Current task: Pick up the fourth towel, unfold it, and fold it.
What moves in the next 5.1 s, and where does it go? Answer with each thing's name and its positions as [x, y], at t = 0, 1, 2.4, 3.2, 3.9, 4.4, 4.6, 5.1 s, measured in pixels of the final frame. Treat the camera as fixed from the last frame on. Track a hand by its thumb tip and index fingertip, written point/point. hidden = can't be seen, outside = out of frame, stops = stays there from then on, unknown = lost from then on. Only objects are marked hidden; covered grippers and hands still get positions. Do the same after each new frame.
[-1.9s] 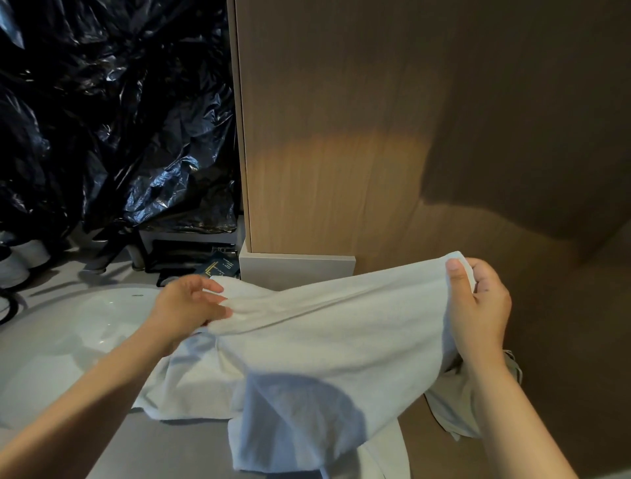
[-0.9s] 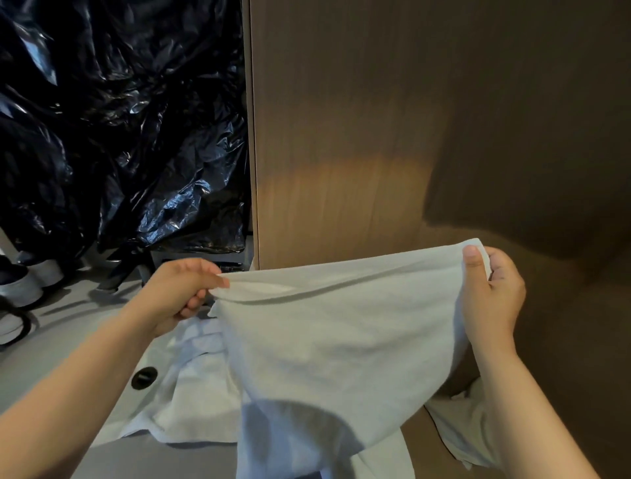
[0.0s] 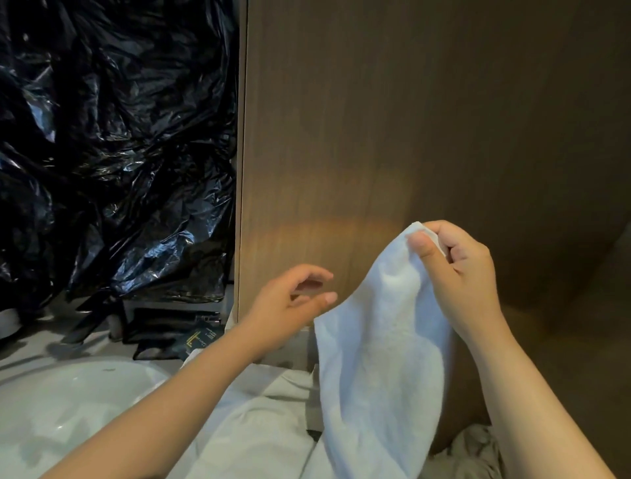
white towel: [383, 370] [385, 373] outside [302, 478] [298, 430] [284, 448] [277, 458] [267, 467]
left hand: [333, 294]/[334, 275] [274, 307]/[258, 325] [145, 405]/[114, 420] [203, 343]/[191, 359] [245, 345]/[241, 354] [261, 360]/[263, 363] [264, 364]/[267, 367] [259, 361]/[266, 362]
right hand: [415, 229]/[407, 238] [506, 221]/[490, 244] outside [416, 355]/[413, 368] [361, 340]/[361, 354] [302, 364]/[303, 356] [296, 386]/[296, 364] [279, 367]/[289, 366]

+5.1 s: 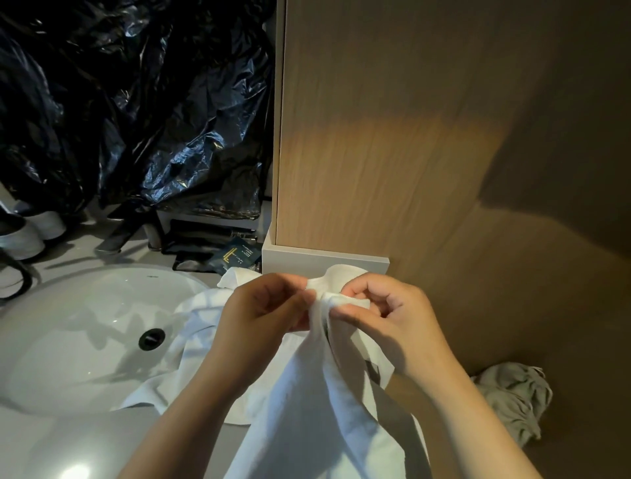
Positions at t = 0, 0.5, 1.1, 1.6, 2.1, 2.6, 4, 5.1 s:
white towel: [315, 415] [314, 419] [318, 429] [315, 417] [307, 321] [348, 264] [445, 317] [328, 420]
left hand: [305, 294]/[313, 296] [308, 301]/[323, 296] [327, 315]/[334, 302] [328, 296]/[333, 273] [264, 159]/[287, 141] [269, 51]/[284, 9] [386, 195]/[376, 239] [298, 369]/[296, 352]
right hand: [331, 307]/[342, 305] [336, 306]/[346, 302] [342, 309]/[347, 305] [371, 296]/[370, 299] [430, 216]/[447, 237] [480, 110]/outside [511, 58]/[487, 115] [411, 343]/[410, 364]

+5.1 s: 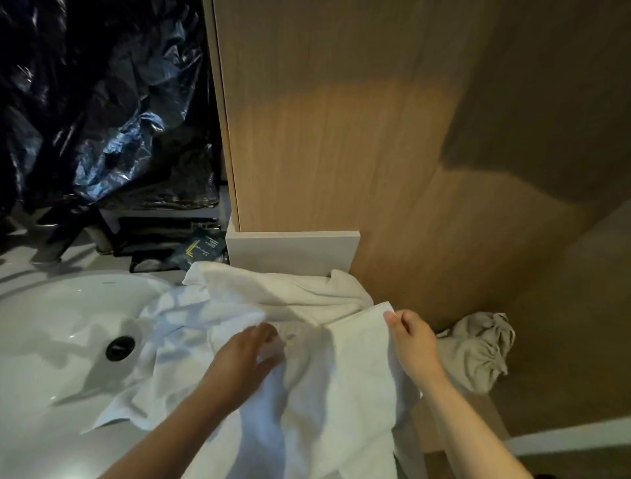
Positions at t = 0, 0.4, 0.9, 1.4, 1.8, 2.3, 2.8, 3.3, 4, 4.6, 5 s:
white towel: [315, 400] [313, 404] [309, 413] [305, 418] [299, 422] [292, 429] [281, 430] [283, 424] [289, 424] [312, 422] [303, 431]
left hand: [280, 356]/[276, 339] [278, 356]/[279, 350] [285, 359]/[280, 355] [279, 347]/[269, 357] [271, 365]/[262, 368] [263, 365]/[248, 376] [226, 378]/[195, 404] [222, 364]/[197, 390] [203, 367]/[184, 390] [325, 335]/[312, 323] [336, 349]/[316, 350]
right hand: [389, 312]/[390, 332] [384, 305]/[388, 327] [345, 342]/[337, 322] [321, 337]/[321, 334] [306, 351]/[302, 339] [300, 353]/[298, 345] [298, 344]/[312, 346] [312, 332]/[336, 336] [339, 323]/[355, 334] [414, 384]/[425, 403] [387, 429]/[387, 437]

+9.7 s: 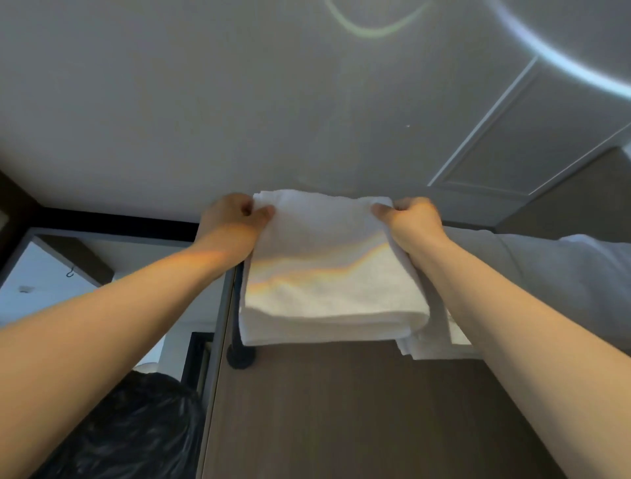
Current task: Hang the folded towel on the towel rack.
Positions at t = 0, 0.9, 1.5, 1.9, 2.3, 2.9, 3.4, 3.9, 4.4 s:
white towel: [327, 267] [316, 297] [319, 272] [319, 276] [320, 277] [314, 278] stops
left hand: [268, 202]/[254, 229] [270, 236]/[261, 254] [272, 261]/[270, 274] [277, 285]/[283, 298] [273, 294]/[274, 314] [259, 309]/[265, 318] [255, 318]/[266, 322] [258, 323]/[262, 324] [269, 327]/[273, 319]
right hand: [373, 204]/[380, 221] [370, 276]/[370, 299] [369, 230]/[374, 245] [373, 241]/[383, 264] [367, 292]/[366, 305] [369, 313]/[362, 325] [338, 348]/[345, 333] [387, 335]/[390, 318] [385, 343]/[387, 344]

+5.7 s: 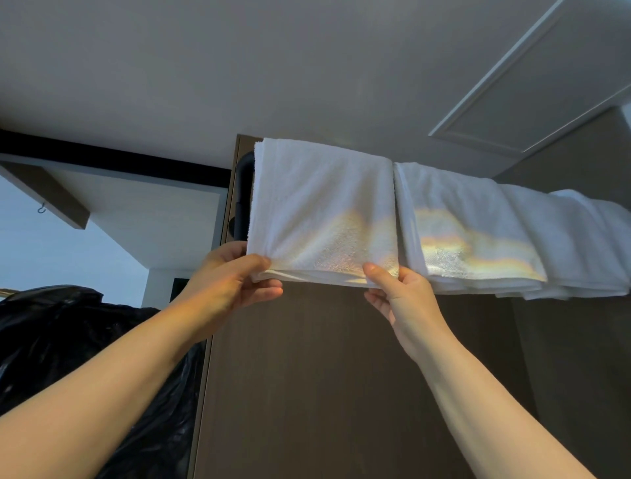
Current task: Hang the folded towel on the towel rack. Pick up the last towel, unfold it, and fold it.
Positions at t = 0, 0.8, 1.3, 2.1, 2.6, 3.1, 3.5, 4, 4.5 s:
left hand: [269, 260]/[273, 255] [271, 376]/[257, 361] outside outside outside outside outside outside outside
right hand: [365, 265]/[366, 272] [343, 382]/[353, 366] outside outside outside outside outside outside outside

